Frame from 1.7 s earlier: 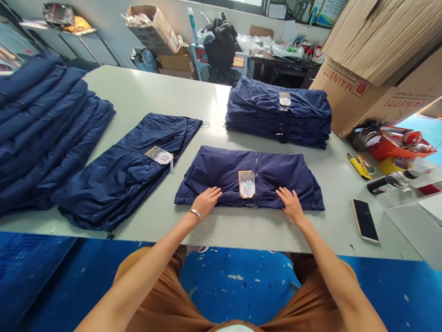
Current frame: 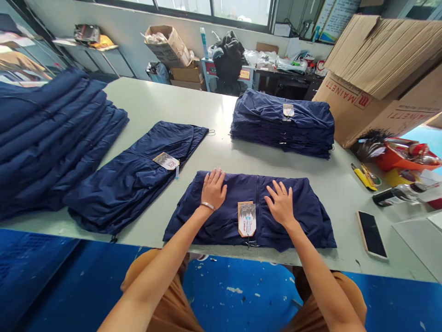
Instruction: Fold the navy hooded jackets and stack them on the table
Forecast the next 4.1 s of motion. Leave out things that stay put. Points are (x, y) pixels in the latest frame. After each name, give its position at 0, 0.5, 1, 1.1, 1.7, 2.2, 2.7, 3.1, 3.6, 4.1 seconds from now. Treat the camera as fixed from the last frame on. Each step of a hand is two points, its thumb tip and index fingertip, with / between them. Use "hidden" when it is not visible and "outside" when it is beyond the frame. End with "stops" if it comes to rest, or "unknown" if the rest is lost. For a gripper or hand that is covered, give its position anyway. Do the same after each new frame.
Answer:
left hand: (224, 186)/(224, 173) (221, 185)/(216, 173) (207, 193)/(207, 180) (207, 193)/(206, 179) (204, 214)/(205, 200) (229, 221)/(228, 203) (235, 224)/(234, 209) stops
right hand: (267, 198)/(266, 189) (258, 194)/(259, 184) (284, 191)/(286, 181) (283, 191)/(285, 181) (296, 214)/(296, 202) (260, 221)/(263, 212) (248, 223)/(254, 211) (259, 211)/(262, 213) (260, 209)/(267, 209) (261, 211)/(262, 204)

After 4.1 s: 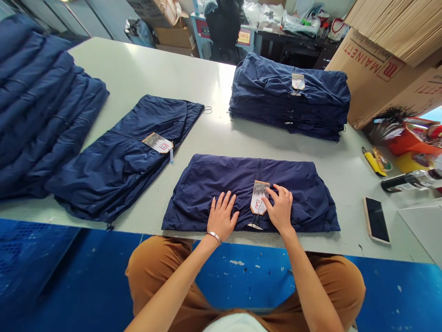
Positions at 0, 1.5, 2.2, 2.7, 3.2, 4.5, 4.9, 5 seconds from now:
navy hooded jacket: (251, 193) (250, 196) (253, 196) (256, 196) (269, 185) (290, 82) (289, 80) (293, 81)
left hand: (236, 211)/(236, 195) (189, 194)/(179, 197) unknown
right hand: (264, 197)/(265, 190) (309, 197)/(315, 194) unknown

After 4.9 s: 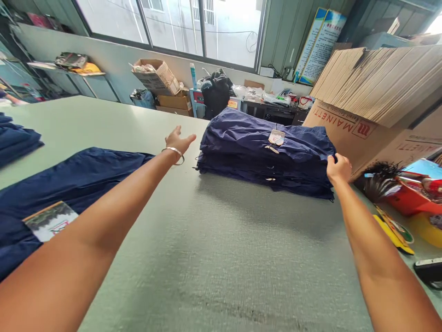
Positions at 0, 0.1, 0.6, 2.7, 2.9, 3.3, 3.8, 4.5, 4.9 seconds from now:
navy hooded jacket: (59, 194) (59, 194) (59, 194) (161, 317) outside outside outside (213, 324) outside
left hand: (194, 139)/(179, 132) (192, 149)/(179, 145) (145, 236)/(147, 215) unknown
right hand: (329, 157)/(332, 155) (326, 166)/(325, 164) (287, 252)/(281, 249) outside outside unknown

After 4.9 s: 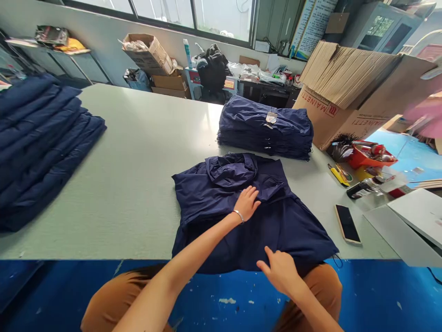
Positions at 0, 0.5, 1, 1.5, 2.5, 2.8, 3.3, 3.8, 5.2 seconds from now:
navy hooded jacket: (249, 217) (248, 217) (240, 219) (239, 214) (236, 210) (241, 212) (239, 212) (237, 217) (238, 222)
left hand: (258, 201)/(258, 192) (197, 188)/(200, 185) (193, 213)/(191, 202) (195, 216)/(191, 202) (189, 203)/(184, 193) (192, 207)/(190, 197) (184, 215)/(180, 203) (177, 219)/(174, 206) (149, 258)/(151, 260)
right hand: (260, 261)/(266, 248) (256, 279)/(261, 255) (234, 194)/(237, 180) (223, 188)/(221, 174) (285, 205)/(289, 197) (292, 216)/(296, 207) (295, 223)/(299, 213) (294, 222)/(298, 211) (325, 236)/(321, 236)

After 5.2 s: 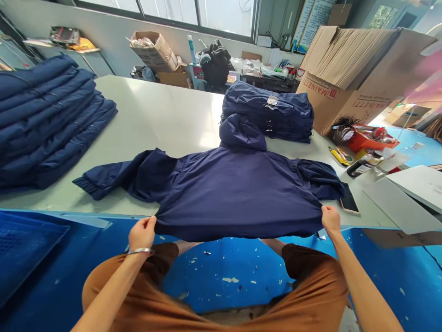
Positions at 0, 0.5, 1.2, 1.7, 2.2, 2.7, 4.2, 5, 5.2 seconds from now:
navy hooded jacket: (238, 190) (236, 192) (233, 192) (234, 191) (234, 191) (238, 192) (235, 190) (244, 182) (237, 189)
left hand: (156, 216)/(158, 220) (161, 208)/(155, 198) (182, 199)/(183, 193) (182, 175)/(179, 168) (242, 173)/(243, 168) (208, 174)/(206, 168) (219, 183)/(220, 176) (230, 177)/(237, 184) (203, 168)/(220, 178)
right hand: (322, 205)/(318, 207) (310, 206)/(309, 199) (297, 202)/(295, 199) (306, 177)/(309, 173) (299, 173)/(299, 170) (280, 172)/(282, 166) (319, 182)/(322, 174) (309, 134)/(301, 134) (236, 186)/(233, 181)

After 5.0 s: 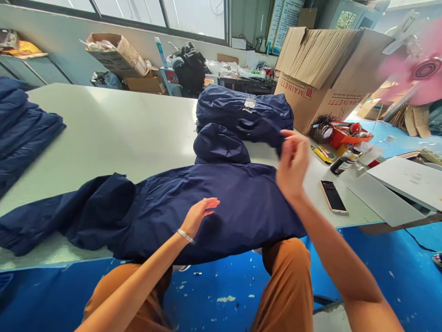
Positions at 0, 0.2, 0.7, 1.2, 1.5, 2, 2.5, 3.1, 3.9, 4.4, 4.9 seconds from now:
left hand: (207, 197)/(218, 200) (174, 189)/(197, 197) (189, 200)/(183, 197) (181, 198)/(177, 202) (169, 195)/(167, 202) (167, 190)/(167, 193) (168, 193)/(170, 195) (168, 211)/(167, 216) (172, 220)/(172, 219) (172, 214)/(169, 215) (151, 208)/(147, 213)
right hand: (287, 144)/(279, 144) (212, 209)/(208, 202) (295, 187)/(288, 181) (284, 174)/(284, 178) (285, 172)/(284, 177) (287, 170)/(286, 175) (285, 173)/(290, 172) (269, 197)/(272, 192) (269, 200)/(271, 193) (268, 201)/(270, 194) (262, 203)/(265, 194)

